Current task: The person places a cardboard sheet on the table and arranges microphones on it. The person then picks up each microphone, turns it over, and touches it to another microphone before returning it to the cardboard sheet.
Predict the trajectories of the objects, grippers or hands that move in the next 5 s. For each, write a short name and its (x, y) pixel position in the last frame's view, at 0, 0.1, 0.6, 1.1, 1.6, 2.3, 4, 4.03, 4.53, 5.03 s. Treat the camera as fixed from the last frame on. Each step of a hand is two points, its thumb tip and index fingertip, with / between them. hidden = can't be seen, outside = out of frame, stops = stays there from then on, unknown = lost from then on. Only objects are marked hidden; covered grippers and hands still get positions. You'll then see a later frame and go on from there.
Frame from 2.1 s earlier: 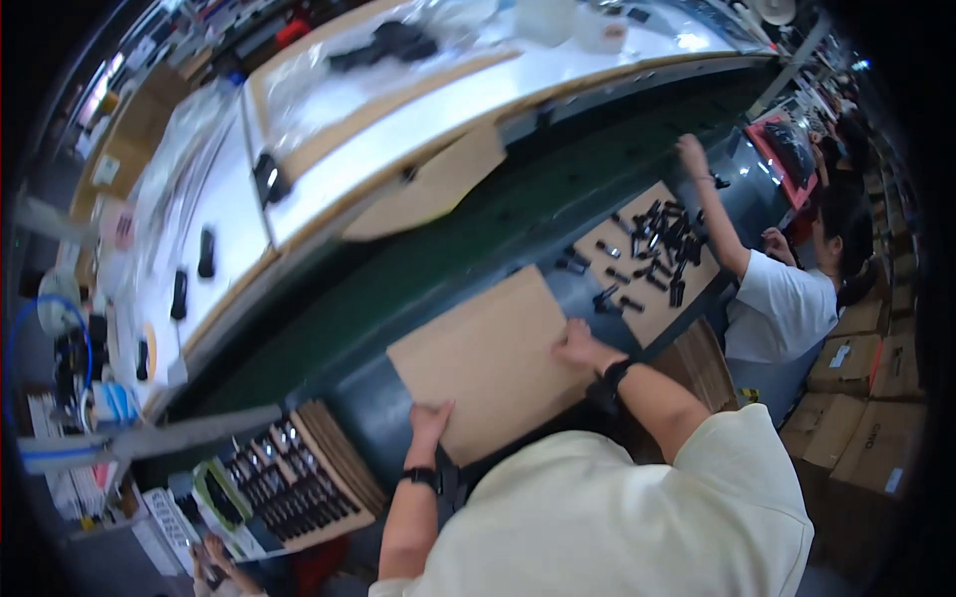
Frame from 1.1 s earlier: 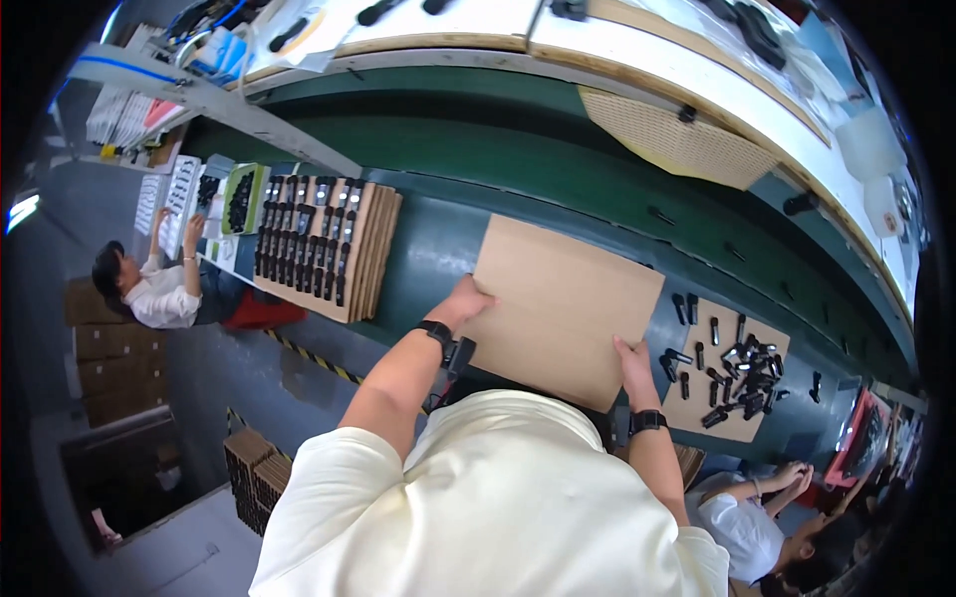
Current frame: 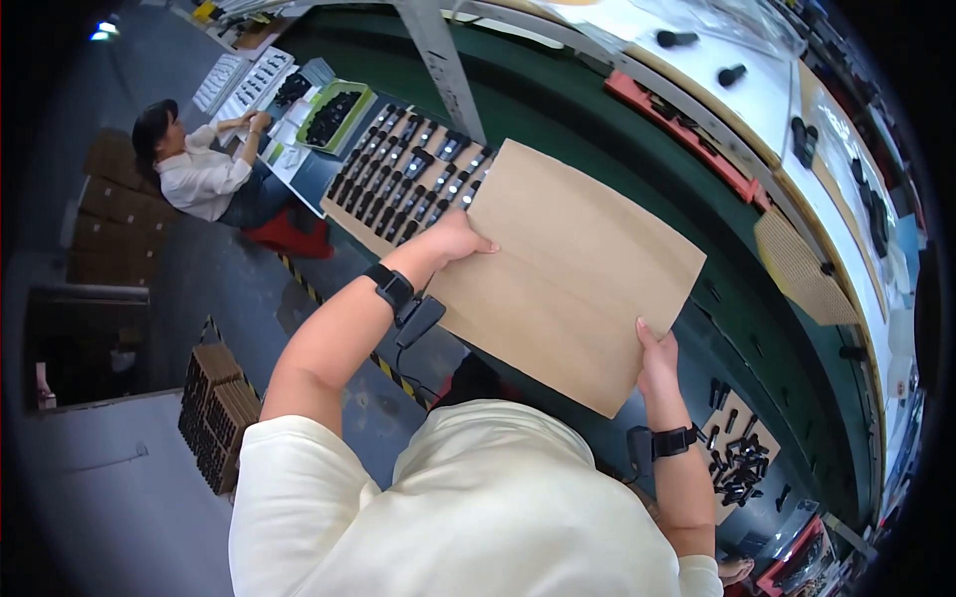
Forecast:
brown cardboard sheet: (562, 275) (533, 259) (406, 190) (404, 180) (409, 183) (412, 185) (612, 340) stops
small black microphone: hidden hidden hidden hidden hidden hidden (477, 272) (478, 271) (461, 272) (419, 245)
left hand: (498, 247)/(484, 228) (465, 232)/(453, 217) (339, 164)/(344, 158) (337, 153)/(346, 144) (344, 157)/(352, 149) (348, 161)/(361, 149) (479, 284)/(467, 275) (480, 283)/(469, 275) (466, 283)/(455, 272) (427, 262)/(415, 255)
right hand: (637, 319)/(643, 310) (612, 300)/(617, 290) (461, 219)/(481, 224) (435, 204)/(461, 222) (433, 212)/(474, 222) (431, 218)/(490, 216) (670, 407)/(692, 400) (672, 406)/(695, 399) (679, 395)/(702, 381) (677, 392)/(698, 377)

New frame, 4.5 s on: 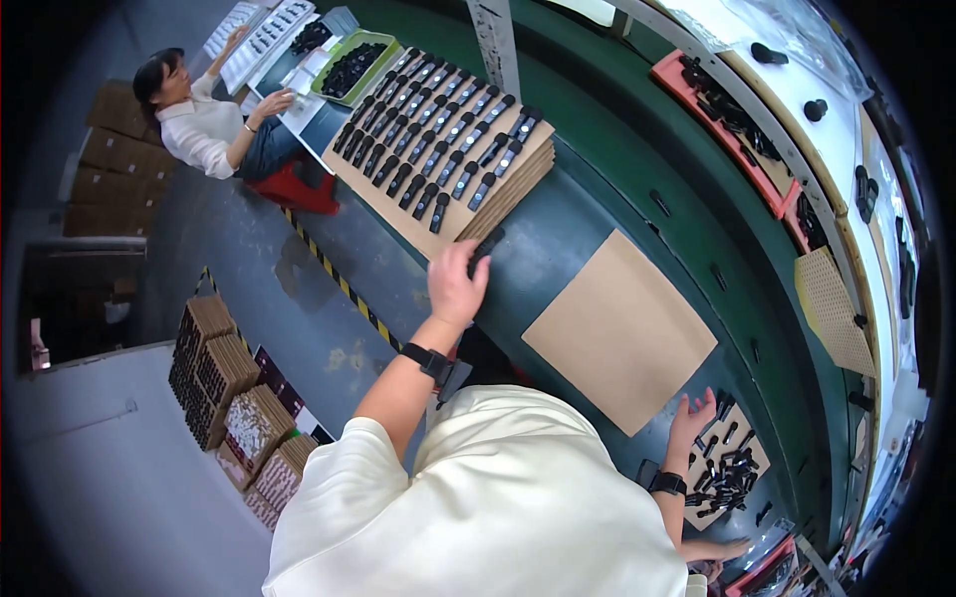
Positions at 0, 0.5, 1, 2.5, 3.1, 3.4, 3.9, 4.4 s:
small black microphone: (484, 249) (439, 215) (442, 219) (442, 219) (442, 219) hidden hidden hidden
small black microphone: hidden hidden hidden (622, 147) (666, 203) (659, 339) (704, 454) (705, 482)
left hand: (485, 260)/(475, 248) (445, 233)/(433, 225) (454, 244)/(441, 235) (507, 387)/(509, 378) (467, 334)/(465, 321) (484, 333)/(487, 317) (504, 397)/(522, 379) (576, 362)/(609, 347)
right hand: (685, 398)/(709, 388) (684, 396)/(706, 384) (676, 398)/(698, 385) (616, 155)/(632, 150) (660, 210)/(671, 197) (655, 348)/(667, 336) (693, 451)/(705, 453) (700, 475)/(709, 479)

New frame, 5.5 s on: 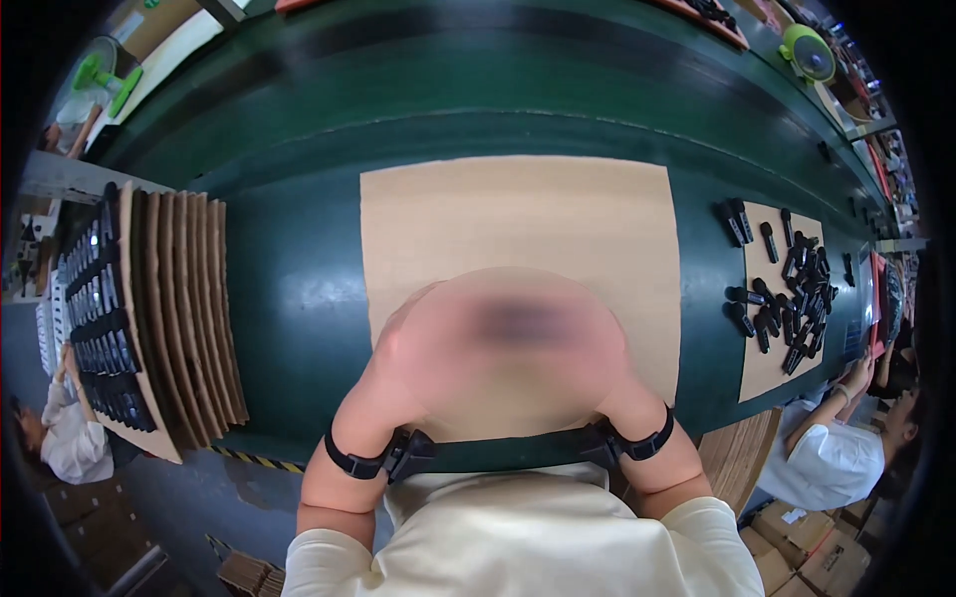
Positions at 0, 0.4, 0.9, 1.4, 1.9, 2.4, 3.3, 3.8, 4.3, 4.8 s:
small black microphone: (523, 321) (522, 332) (510, 339) (510, 338) (522, 350) (507, 326) (390, 190) stops
left hand: (499, 340)/(496, 291) (498, 347)/(494, 318) (502, 355)/(501, 319) (505, 355)/(509, 324) (503, 361)/(512, 334) (490, 339)/(499, 315) (387, 221)/(386, 198) (385, 220)/(389, 194) (486, 349)/(492, 296) (508, 369)/(516, 317)
right hand: (523, 342)/(522, 309) (527, 354)/(532, 315) (530, 357)/(536, 320) (531, 354)/(540, 327) (524, 376)/(530, 342) (538, 342)/(533, 309) (530, 349)/(523, 283) unknown

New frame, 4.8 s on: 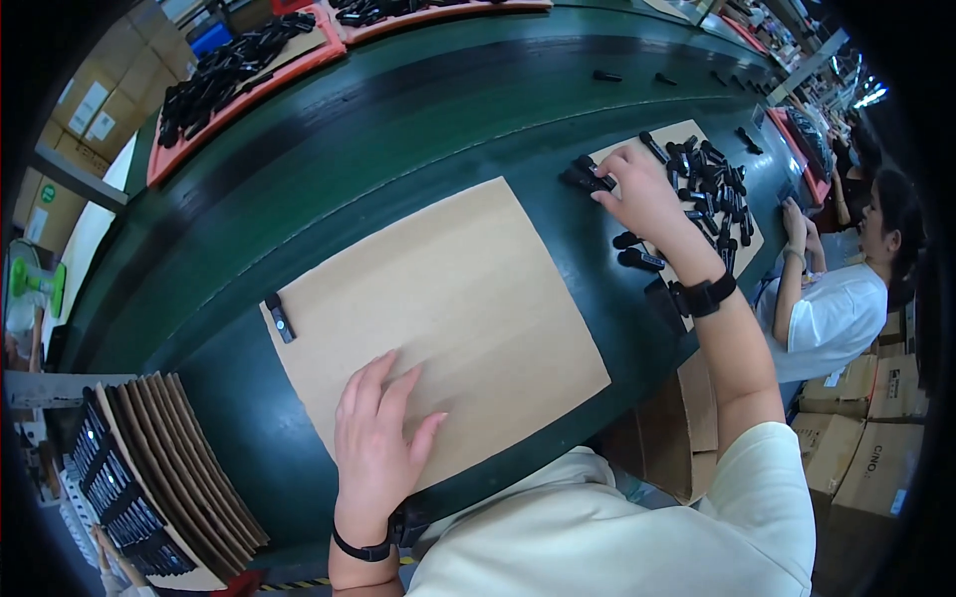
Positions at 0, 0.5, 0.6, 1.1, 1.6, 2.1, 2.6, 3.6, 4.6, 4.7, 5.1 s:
small black microphone: (586, 182) (475, 289) (435, 356) (404, 387) (398, 403) (396, 402) (382, 367) (300, 304) stops
small black microphone: (606, 76) (606, 76) (606, 76) (606, 76) (606, 76) (606, 76) (606, 76) (606, 76) (376, 340) (359, 394) (350, 421)
left hand: (432, 419)/(412, 376) (417, 407)/(399, 371) (416, 404)/(392, 371) (412, 409)/(387, 384) (415, 413)/(394, 392) (412, 411)/(393, 390) (400, 403)/(370, 367) (406, 408)/(371, 366) (385, 389)/(350, 356) (401, 406)/(370, 369) (400, 415)/(371, 395)
right hand: (602, 194)/(606, 177) (510, 290)/(505, 273) (472, 345)/(457, 327) (435, 387)/(423, 364) (433, 407)/(425, 373) (432, 399)/(420, 378) (408, 374)/(386, 355) (328, 318)/(314, 303) (434, 327)/(417, 299) (431, 383)/(414, 352) (416, 411)/(406, 376)

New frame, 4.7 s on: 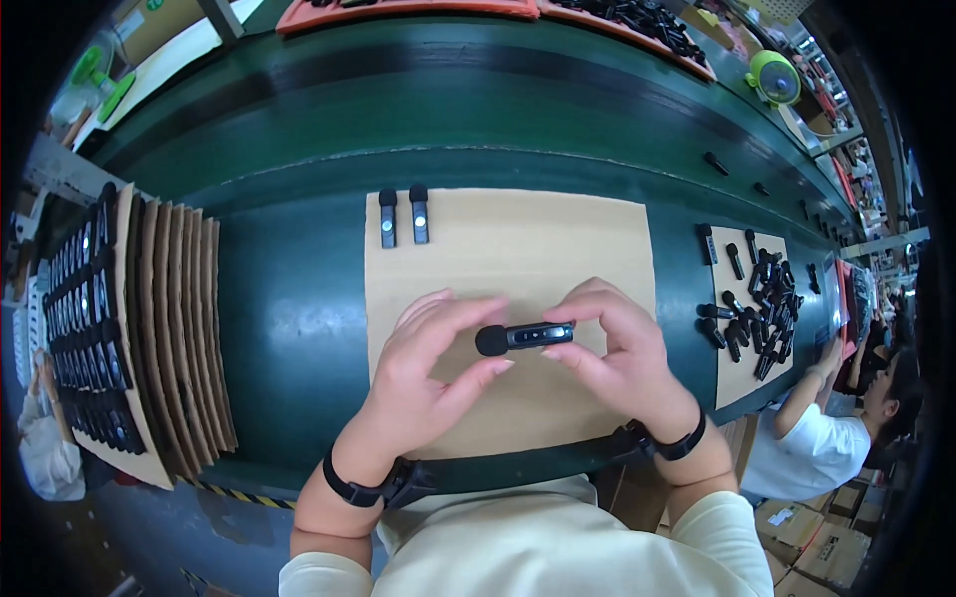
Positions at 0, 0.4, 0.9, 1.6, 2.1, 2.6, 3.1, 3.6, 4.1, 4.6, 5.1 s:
small black microphone: (524, 336) (505, 363) (500, 365) (480, 246) (452, 230) (451, 210) stops
small black microphone: (707, 243) (707, 243) (707, 243) (707, 243) (707, 243) (707, 243) (707, 242) (547, 328) (503, 359) (502, 364) (502, 317)
left hand: (502, 366)/(500, 315) (503, 375)/(493, 342) (502, 376)/(501, 346) (478, 356)/(465, 310) (475, 359)/(464, 313) (467, 361)/(461, 314) unknown
right hand: (545, 355)/(549, 319) (522, 377)/(536, 338) (523, 376)/(536, 346) (496, 258)/(490, 237) (467, 263)/(461, 244) (537, 266)/(539, 242) (711, 262)/(722, 253) (576, 337)/(572, 306) (531, 376)/(538, 336) (534, 371)/(540, 341) (521, 328)/(516, 301)

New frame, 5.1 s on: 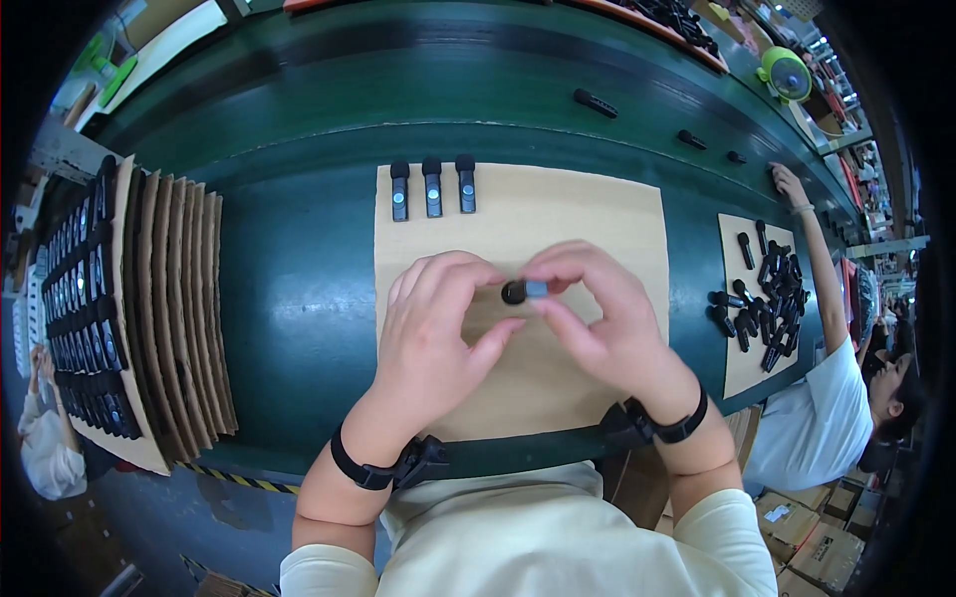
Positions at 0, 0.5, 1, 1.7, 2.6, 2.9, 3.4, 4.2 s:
small black microphone: (524, 291) (500, 218) (496, 189) stops
small black microphone: (595, 103) (595, 103) (595, 103) (517, 115) (506, 309) (506, 319) (535, 218) (526, 192)
left hand: (507, 324)/(500, 291) (485, 336)/(484, 296) (486, 338)/(483, 297) (489, 314)/(483, 273) (505, 334)/(511, 297) (511, 339)/(510, 305) (494, 331)/(489, 275) (491, 340)/(486, 280)
right hand: (539, 306)/(535, 277) (518, 253)/(515, 239) (510, 222)/(508, 202) (548, 129)/(546, 114) (552, 323)/(556, 293) (549, 332)/(550, 306) (556, 247)/(552, 219) (540, 230)/(541, 217)

